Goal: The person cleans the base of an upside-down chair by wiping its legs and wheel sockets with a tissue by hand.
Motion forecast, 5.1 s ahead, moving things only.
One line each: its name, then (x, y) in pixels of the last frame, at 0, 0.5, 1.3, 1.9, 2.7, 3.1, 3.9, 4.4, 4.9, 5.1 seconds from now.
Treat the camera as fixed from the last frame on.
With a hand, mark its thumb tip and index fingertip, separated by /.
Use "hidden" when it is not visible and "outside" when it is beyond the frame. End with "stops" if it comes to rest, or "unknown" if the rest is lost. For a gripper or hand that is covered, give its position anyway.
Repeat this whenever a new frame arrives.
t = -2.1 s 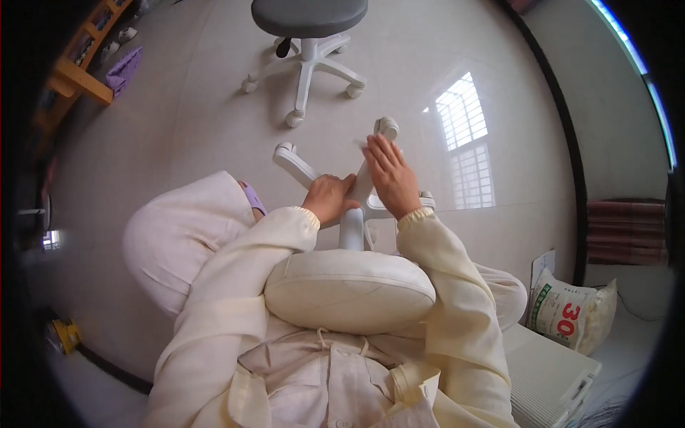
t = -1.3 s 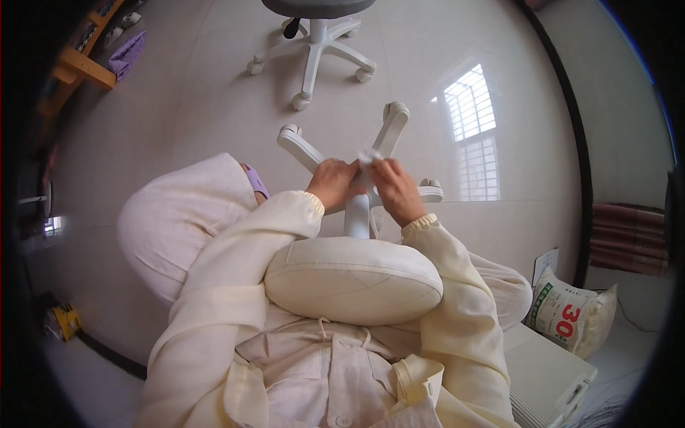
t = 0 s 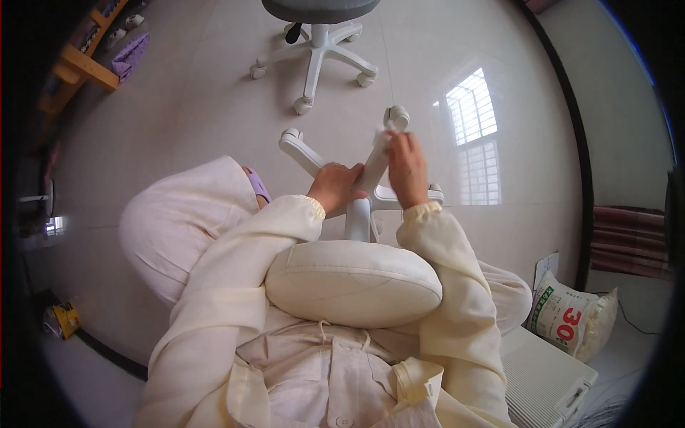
cream swivel stool with white wheeled base: (358, 220) (356, 221) (353, 221) (351, 219) (348, 217) (347, 217) (346, 217) (347, 217) (351, 208) (350, 207)
crumpled white tissue: (382, 137) (361, 174) (372, 145) (354, 164) (401, 113) (373, 129) (388, 109) (396, 109) (365, 149) (354, 167)
left hand: (362, 193)/(356, 175) (361, 191)/(358, 171) (364, 150)/(368, 139) (355, 161)/(356, 160) (390, 112)/(392, 108) (370, 130)/(368, 126) (383, 113)/(377, 110) (390, 110)/(384, 106) (364, 150)/(359, 149) (353, 168)/(348, 165)
right hand: (387, 156)/(386, 144) (370, 180)/(369, 172) (366, 190)/(374, 180) (363, 191)/(372, 177) (358, 192)/(368, 176) (357, 190)/(369, 176) (356, 190)/(368, 176) (357, 192)/(368, 179) (360, 188)/(369, 172) (361, 187)/(369, 173)

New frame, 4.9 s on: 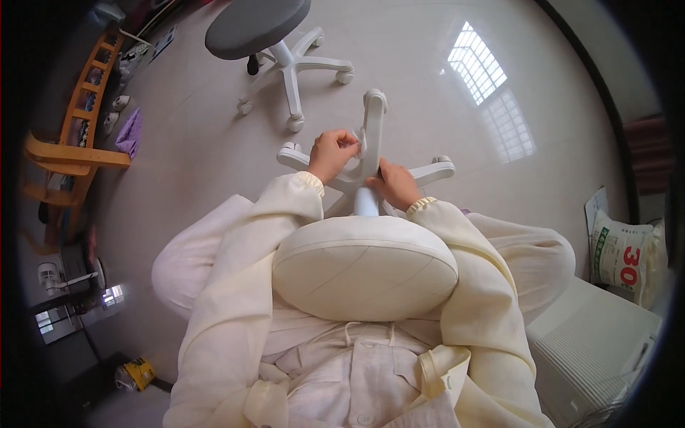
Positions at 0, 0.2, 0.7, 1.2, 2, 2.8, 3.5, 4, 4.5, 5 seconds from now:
crumpled white tissue: (360, 144) (357, 165) (347, 180) (305, 166) (354, 125) (350, 165) (370, 161) (369, 164) (358, 138) (355, 177)
left hand: (359, 146)/(354, 146) (355, 167)/(350, 165) (341, 179)/(341, 176) (297, 167)/(296, 166) (353, 127)/(351, 122) (351, 169)/(347, 162) (363, 163)/(361, 157) (360, 162)/(358, 155) (355, 140)/(345, 140) (365, 173)/(345, 157)

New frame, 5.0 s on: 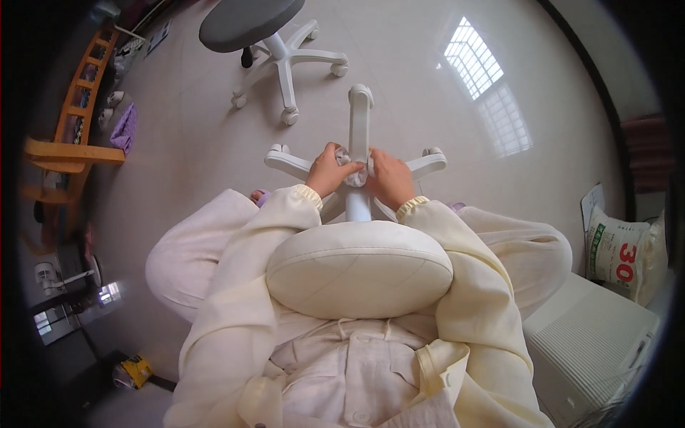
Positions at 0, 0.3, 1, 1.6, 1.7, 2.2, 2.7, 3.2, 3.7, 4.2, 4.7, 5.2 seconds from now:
crumpled white tissue: (351, 169) (352, 160) (355, 136) (355, 153) (355, 168) (368, 163) (354, 138) (359, 89) (364, 117) (357, 169) (354, 150) (353, 167)
left hand: (362, 165)/(342, 149) (361, 162)/(347, 156) (367, 182)/(354, 150) (363, 182)/(352, 149) (364, 180)/(351, 148) (363, 178)/(351, 149) (364, 182)/(353, 152) (364, 182)/(352, 151) (362, 182)/(351, 152) (360, 171)/(352, 150) (353, 159)/(350, 141) (351, 163)/(346, 150)
right hand: (371, 170)/(371, 153) (361, 179)/(345, 155) (367, 140)/(359, 132) (369, 164)/(364, 158) (369, 176)/(363, 171) (376, 171)/(368, 166) (365, 150)/(358, 142) (369, 97)/(363, 92) (373, 130)/(368, 127) (365, 177)/(359, 170) (361, 170)/(356, 163) (361, 171)/(353, 165)

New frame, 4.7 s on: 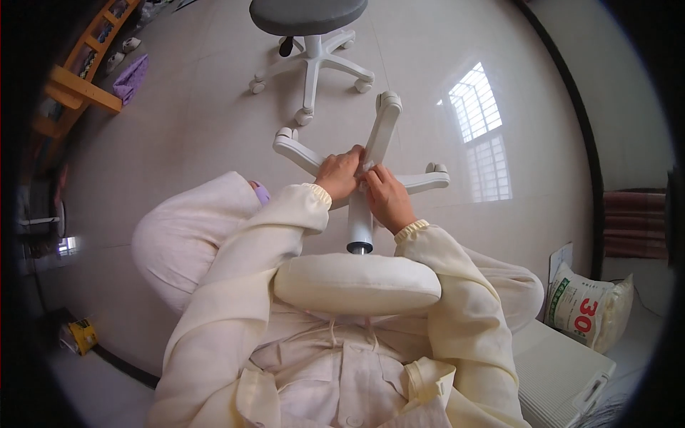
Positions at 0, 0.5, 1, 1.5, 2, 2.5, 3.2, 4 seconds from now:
cream swivel stool with white wheeled base: (360, 225) (358, 230) (356, 236) stops
crumpled white tissue: (367, 168) (362, 184) (360, 187) (369, 154) (365, 170) (418, 181) (400, 187) (443, 184)
left hand: (360, 176)/(362, 158) (358, 179)/(355, 166) (358, 183)/(353, 173) (369, 194)/(357, 178) (368, 190)/(358, 175) (372, 193)/(363, 174) stops
right hand: (368, 188)/(366, 181) (369, 190)/(363, 182) (366, 190)/(365, 184) (373, 175)/(371, 163) (373, 189)/(370, 180) (413, 187)/(413, 182) (402, 193)/(400, 191) (443, 193)/(441, 192)

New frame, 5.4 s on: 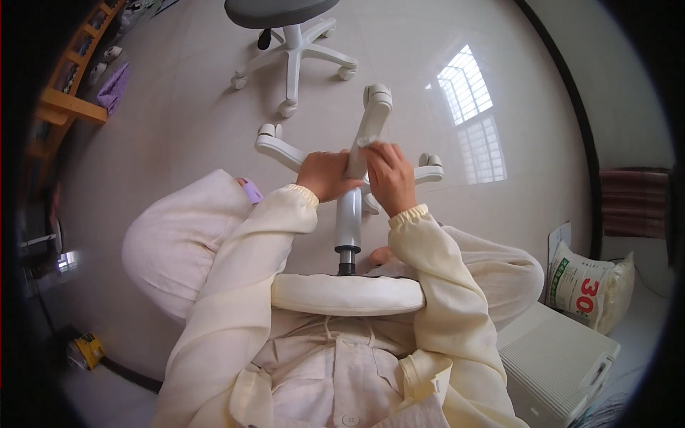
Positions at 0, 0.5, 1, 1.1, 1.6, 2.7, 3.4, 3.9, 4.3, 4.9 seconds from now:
crumpled white tissue: (367, 142) (360, 152) (369, 135) (356, 165) (366, 154) (353, 144) (381, 97) (394, 102) (393, 136) (372, 174)
right hand: (371, 160)/(365, 151) (366, 168)/(361, 160) (375, 156)/(368, 137) (365, 181)/(355, 164) (375, 172)/(369, 160) (363, 160)/(358, 148) (386, 105)/(387, 98) (403, 113)/(398, 103) (399, 136)/(398, 132) (370, 164)/(371, 147)

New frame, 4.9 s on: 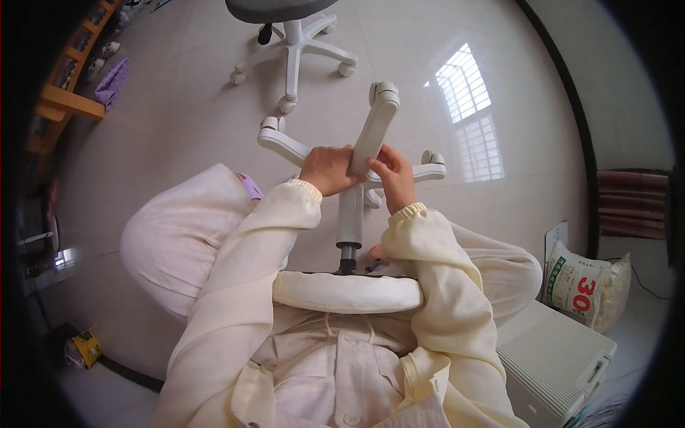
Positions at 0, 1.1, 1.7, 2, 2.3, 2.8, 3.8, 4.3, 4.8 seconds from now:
cream swivel stool with white wheeled base: (349, 226) (351, 227) (349, 218) (352, 211) (349, 222) stops
crumpled white tissue: (374, 170) (380, 170) (376, 167) (397, 168) (391, 165) (376, 129) (368, 133) (366, 121) hidden
left hand: (362, 178)/(354, 160) (363, 178)/(355, 160) (365, 172)/(353, 153) (365, 167)/(351, 148) (364, 179)/(351, 159) (361, 175)/(351, 158) (346, 147)/(353, 144) (348, 145)/(354, 145) (338, 118)/(359, 128)
right hand: (372, 160)/(373, 143) (387, 177)/(385, 172) (388, 179)/(380, 169) (399, 174)/(396, 160) (394, 170)/(394, 154) (376, 154)/(371, 135) (374, 154)/(369, 138) (374, 140)/(371, 128) (341, 176)/(340, 173)

